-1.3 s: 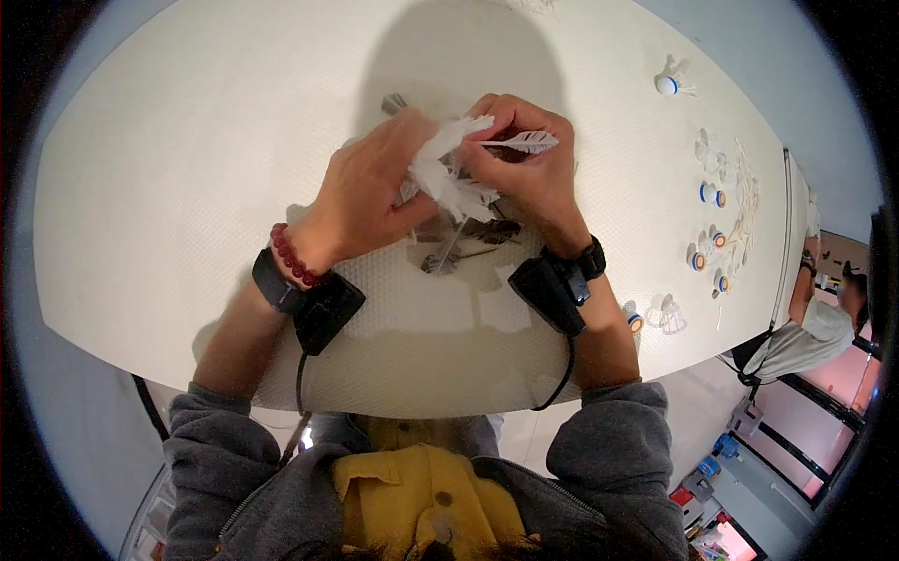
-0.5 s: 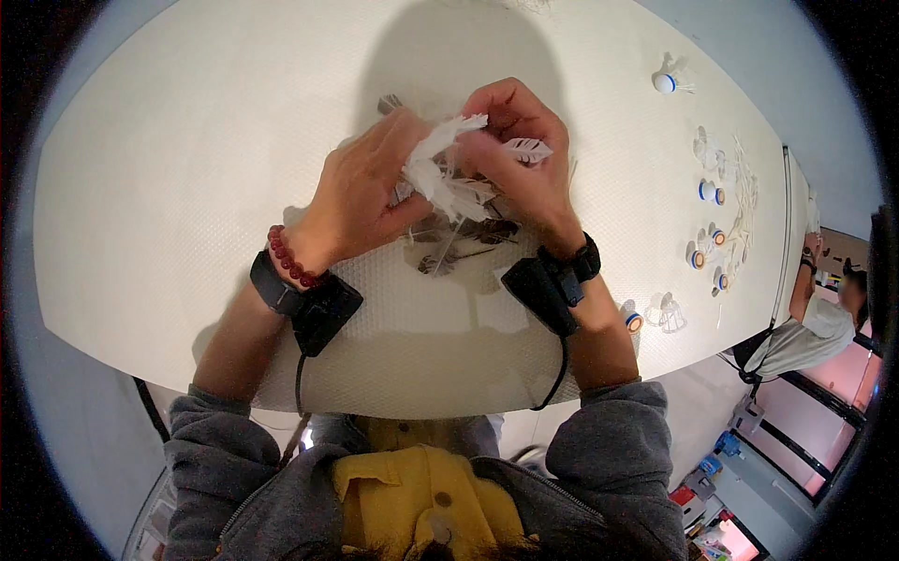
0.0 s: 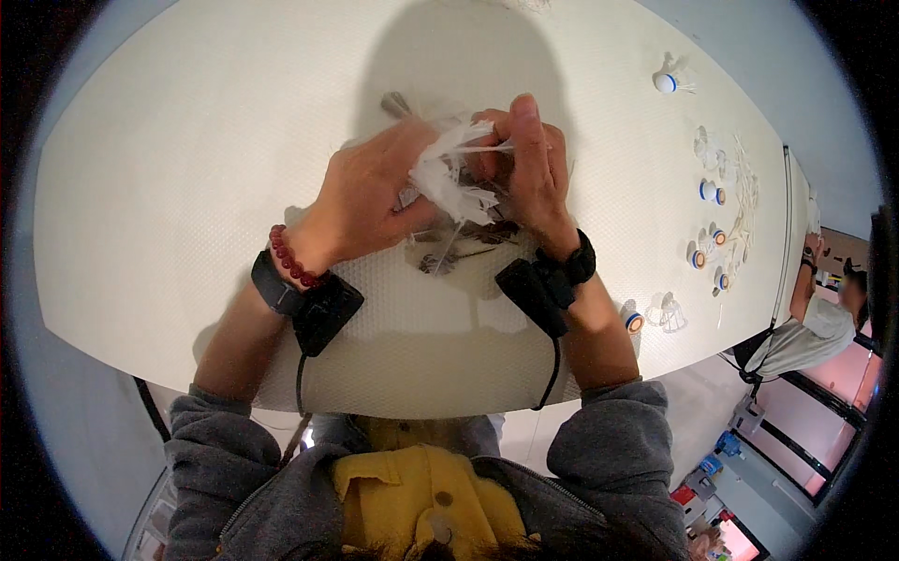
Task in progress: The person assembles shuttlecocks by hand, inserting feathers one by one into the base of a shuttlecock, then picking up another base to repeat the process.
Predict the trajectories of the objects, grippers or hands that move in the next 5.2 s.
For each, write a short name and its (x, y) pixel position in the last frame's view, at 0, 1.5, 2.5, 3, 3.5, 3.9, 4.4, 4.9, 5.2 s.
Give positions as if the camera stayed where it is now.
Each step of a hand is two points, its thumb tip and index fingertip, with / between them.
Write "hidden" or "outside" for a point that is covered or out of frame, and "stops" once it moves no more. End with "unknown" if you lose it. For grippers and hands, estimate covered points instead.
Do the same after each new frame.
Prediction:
white feather shuttlecock with blue band: (447, 171) (427, 159) (426, 165) (427, 164) (431, 168) (437, 156) (346, 82) (351, 105) (381, 137)
white feather: (489, 147) (473, 133) (470, 140) (469, 134) (466, 138) (469, 127) hidden hidden hidden
left hand: (435, 195)/(444, 130) (434, 203)/(448, 138) (436, 200)/(443, 133) (442, 199)/(450, 129) (440, 201)/(449, 128) (422, 187)/(424, 101) (390, 110)/(394, 108) (397, 126)/(384, 109) (404, 145)/(390, 109)
right hand: (524, 94)/(485, 163) (446, 143)/(471, 136) (443, 152)/(467, 144) (444, 144)/(468, 139) (446, 153)/(465, 145) (460, 137)/(482, 143) (473, 127)/(477, 105) (461, 133)/(465, 122) (462, 134)/(461, 121)

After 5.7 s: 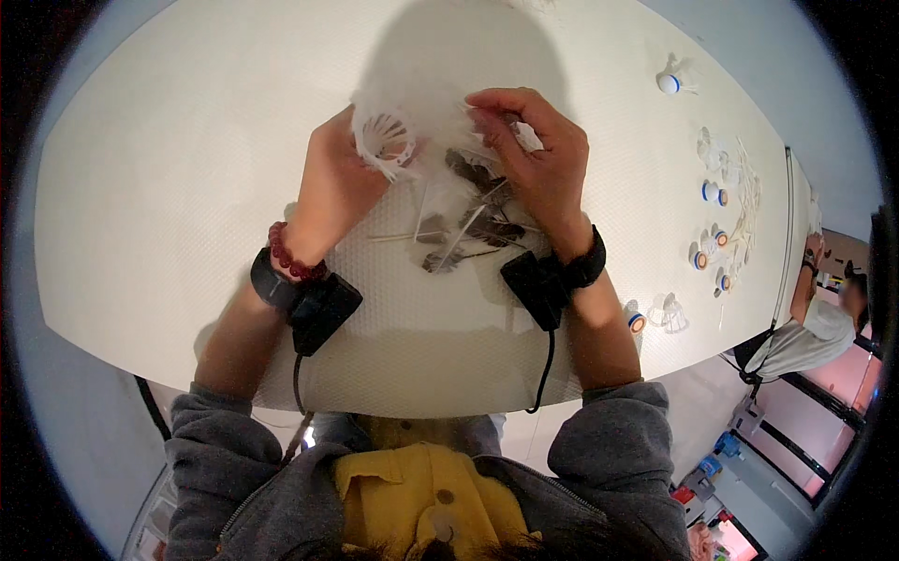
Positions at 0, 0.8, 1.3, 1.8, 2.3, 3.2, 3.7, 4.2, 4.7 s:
white feather shuttlecock with blue band: (388, 133) (375, 129) (372, 125) (371, 118) (346, 106) (351, 112) (355, 125) (369, 132) (396, 129)
white feather: (517, 132) (511, 127) (510, 132) (509, 133) hidden hidden (594, 318) (473, 97) (506, 101)
left hand: (418, 147)/(403, 117) (414, 148)/(402, 126) (418, 142)/(403, 125) (420, 142)/(411, 120) (424, 135)/(419, 119) (425, 138)/(411, 126) (422, 145)/(406, 126) (425, 139)/(412, 121) (431, 161)/(412, 111)
right hand: (478, 117)/(476, 101) (478, 116)/(476, 108) (474, 121)/(473, 112) (482, 114)/(480, 107) (486, 92)/(478, 72) (556, 393)/(570, 393) (556, 312)/(563, 308) (452, 117)/(451, 99) (488, 99)/(483, 116)

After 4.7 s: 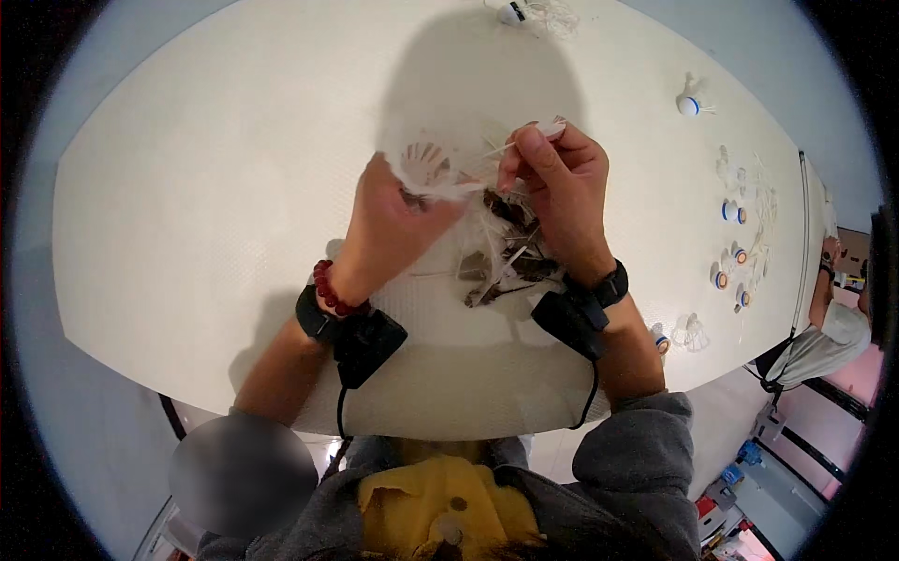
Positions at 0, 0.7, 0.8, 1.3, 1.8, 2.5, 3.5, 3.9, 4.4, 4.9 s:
white feather shuttlecock with blue band: (428, 163) (466, 161) (463, 161) (464, 170) (462, 171) (456, 187) (380, 115) (389, 116) (424, 159) (457, 156)
white feather: (538, 135) (540, 124) (539, 123) (521, 138) (510, 136) (492, 148) hidden hidden hidden hidden
white feather: hidden hidden hidden hidden hidden hidden hidden hidden (558, 191) (524, 150)
left hand: (465, 195)/(443, 143) (438, 196)/(460, 130) (436, 199)/(457, 133) (432, 192)/(455, 132) (440, 197)/(458, 137) (447, 211)/(455, 147) (423, 152)/(421, 135) (435, 156)/(432, 143) (442, 179)/(439, 138) (480, 182)/(469, 157)
right hand: (521, 134)/(516, 150) (517, 125)/(511, 126) (518, 125)/(510, 128) (490, 142)/(499, 145) (503, 141)/(509, 146) (484, 161)/(493, 170) (551, 116)/(543, 116) (553, 180)/(551, 163) (555, 194)/(564, 184) (531, 167)/(530, 157)

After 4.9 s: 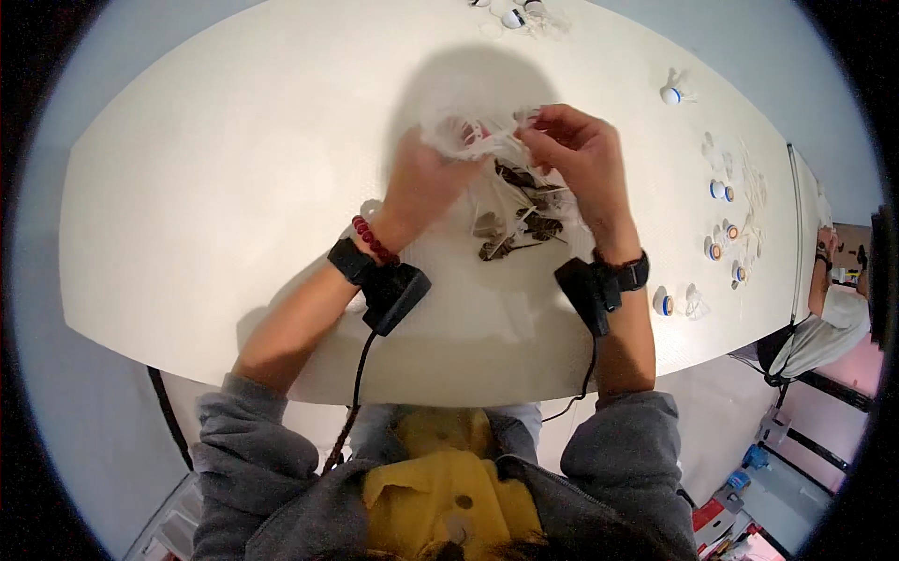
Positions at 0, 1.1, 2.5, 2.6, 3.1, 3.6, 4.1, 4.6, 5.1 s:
white feather shuttlecock with blue band: (461, 130) (421, 153) (407, 154) (404, 161) (404, 163) (406, 161) (414, 155) (420, 152) (463, 153)
left hand: (482, 153)/(472, 132) (471, 161)/(466, 143) (463, 153)/(456, 134) (445, 154)/(441, 138) (446, 151)/(433, 146) (448, 164)/(440, 158) (459, 156)/(449, 144) (439, 164)/(434, 128) (460, 165)/(446, 119)
right hand: (527, 137)/(527, 130) (503, 132)/(497, 133) (506, 131)/(501, 127) (500, 134)/(495, 130) (493, 140)/(492, 139) (499, 135)/(497, 135) (510, 130)/(508, 125) (511, 129)/(511, 126) (521, 126)/(519, 126)

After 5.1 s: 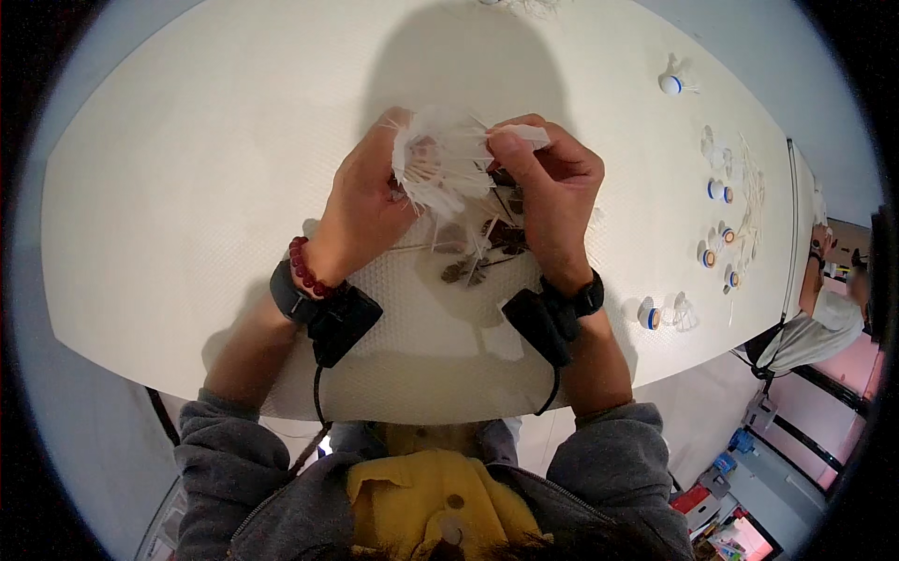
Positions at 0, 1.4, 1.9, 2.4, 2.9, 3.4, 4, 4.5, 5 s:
white feather shuttlecock with blue band: (435, 163) (438, 176) (436, 185) (437, 182) (434, 164) (351, 107) (354, 104) (362, 102) (377, 110)
white feather: (514, 136) (488, 144) (477, 154) (468, 154) hidden hidden hidden hidden hidden
left hand: (432, 175)/(416, 125) (445, 190)/(446, 151) (447, 210)/(443, 159) (446, 205)/(445, 159) (437, 194)/(438, 153) (403, 129)/(393, 133) (402, 123)/(393, 135) (410, 126)/(404, 138) (422, 138)/(411, 148)
right hand: (496, 138)/(496, 135) (486, 148)/(496, 155) (484, 156)/(501, 166) (475, 161)/(491, 172) (529, 128)/(514, 144) (494, 150)/(515, 111) (500, 143)/(508, 140) (499, 151)/(511, 143) (499, 140)/(507, 135)

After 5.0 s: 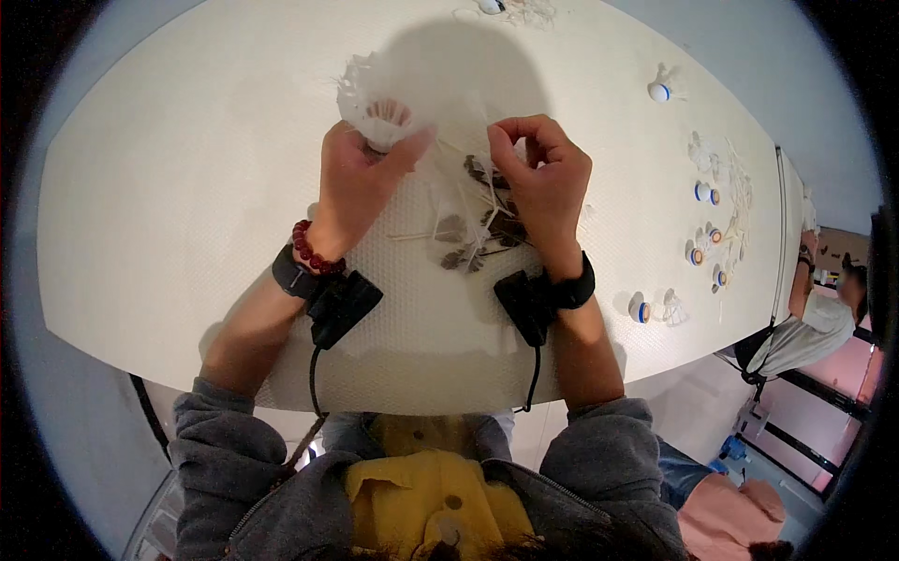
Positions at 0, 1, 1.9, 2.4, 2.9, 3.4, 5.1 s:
white feather shuttlecock with blue band: (382, 104) (405, 136) (420, 142) (453, 153) (456, 158) (467, 175) (452, 184)
white feather: (497, 132) (497, 129) (541, 125) (521, 134) (529, 135) (511, 139) (487, 145)
left hand: (423, 132)/(412, 141) (455, 172)/(456, 156) (434, 164)/(430, 136) (440, 171)/(454, 115) (439, 178)/(457, 127) (457, 201)/(464, 130) (440, 212)/(464, 155)
right hand: (495, 137)/(503, 133) (484, 142)/(477, 142) (534, 129)/(533, 130) (516, 140)/(531, 132) (525, 138)/(539, 136) (517, 144)/(533, 144) (486, 158)/(500, 163)

